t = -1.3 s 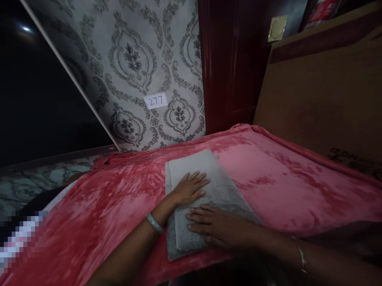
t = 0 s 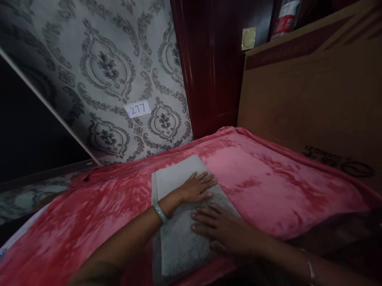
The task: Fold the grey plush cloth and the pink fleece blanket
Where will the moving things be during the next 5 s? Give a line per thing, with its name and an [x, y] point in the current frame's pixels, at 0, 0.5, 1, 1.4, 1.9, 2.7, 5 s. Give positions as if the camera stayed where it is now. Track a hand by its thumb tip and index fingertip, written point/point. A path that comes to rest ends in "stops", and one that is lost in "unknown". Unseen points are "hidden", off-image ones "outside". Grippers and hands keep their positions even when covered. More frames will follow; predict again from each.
folded grey plush cloth: [188, 211] [188, 211] [188, 211] [188, 211] [188, 211] [192, 212] [272, 166]
left hand: [213, 196]/[218, 182] [196, 166]/[198, 159] [188, 178]/[191, 169] [151, 228]/[170, 213] [157, 230]/[173, 218] [160, 232]/[171, 220] unknown
right hand: [209, 248]/[190, 229] [210, 249]/[189, 228] [208, 245]/[191, 229] [208, 240]/[194, 221] [235, 203]/[224, 187] [227, 198]/[213, 189] [350, 195]/[304, 181]

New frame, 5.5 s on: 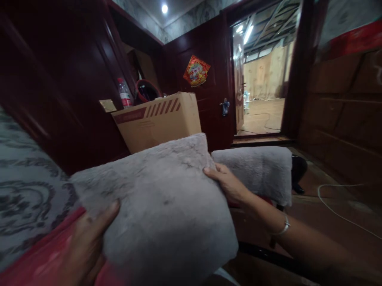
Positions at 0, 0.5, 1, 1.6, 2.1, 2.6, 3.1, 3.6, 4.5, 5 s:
folded grey plush cloth: [164, 208] [169, 218] [158, 218] [211, 203] [248, 162] [248, 163] [247, 165] [252, 166] [249, 169] [224, 176]
left hand: [119, 205]/[121, 194] [121, 189]/[123, 187] [103, 202]/[105, 202] [175, 189]/[175, 178] [217, 146]/[205, 136] [214, 151]/[208, 141] [209, 145]/[209, 141] [244, 162]/[233, 143] [156, 192]/[156, 179] outside
right hand: [201, 170]/[196, 171] [193, 194]/[187, 185] [185, 196]/[180, 184] [229, 173]/[224, 165] [267, 137]/[268, 127] [267, 139]/[264, 133] [263, 136]/[262, 129] [245, 161]/[240, 141] [242, 159]/[236, 138] [151, 244]/[140, 228]

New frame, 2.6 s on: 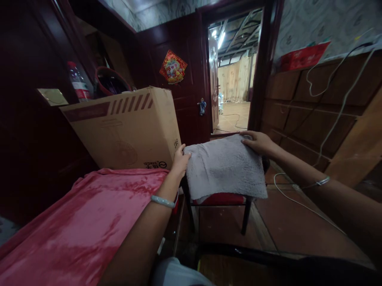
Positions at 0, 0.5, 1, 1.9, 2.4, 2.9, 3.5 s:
folded grey plush cloth: [224, 165] [224, 168] [228, 169] [225, 172] [202, 183] hidden hidden
left hand: [191, 154]/[185, 143] [186, 148]/[187, 144] [221, 164]/[210, 145] [125, 207]/[125, 190] outside outside unknown
right hand: [241, 140]/[238, 135] [238, 138]/[237, 131] [222, 164]/[216, 143] [219, 162]/[213, 140] [112, 284]/[98, 264] outside outside

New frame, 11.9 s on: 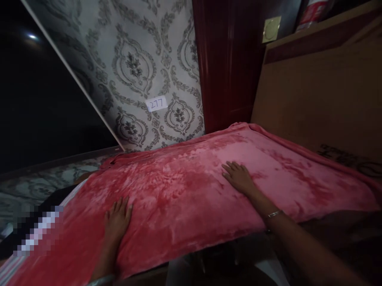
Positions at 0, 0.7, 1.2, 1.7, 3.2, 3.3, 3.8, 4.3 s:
left hand: [129, 206]/[127, 198] [146, 200]/[148, 190] unknown
right hand: [224, 173]/[222, 166] [267, 167]/[268, 158] [273, 166]/[276, 157] [280, 164]/[282, 156] [245, 231]/[228, 212] [248, 229]/[231, 211] [248, 207]/[239, 203] [257, 224]/[240, 211]

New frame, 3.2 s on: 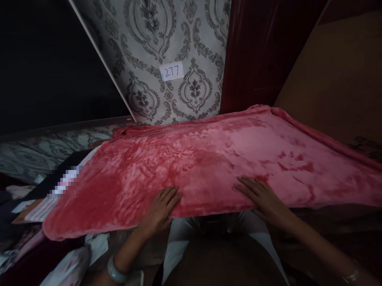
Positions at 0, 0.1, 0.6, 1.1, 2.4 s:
pink fleece blanket: [197, 163] [197, 163] [198, 161] [200, 163] [202, 153]
left hand: [173, 216]/[183, 195] [170, 212]/[181, 196] [169, 198]/[176, 194] [166, 211]/[180, 199] [167, 187]/[168, 185]
right hand: [247, 205]/[233, 187] [250, 204]/[236, 187] [255, 186]/[246, 181] [259, 201]/[247, 188] [281, 185]/[268, 174]

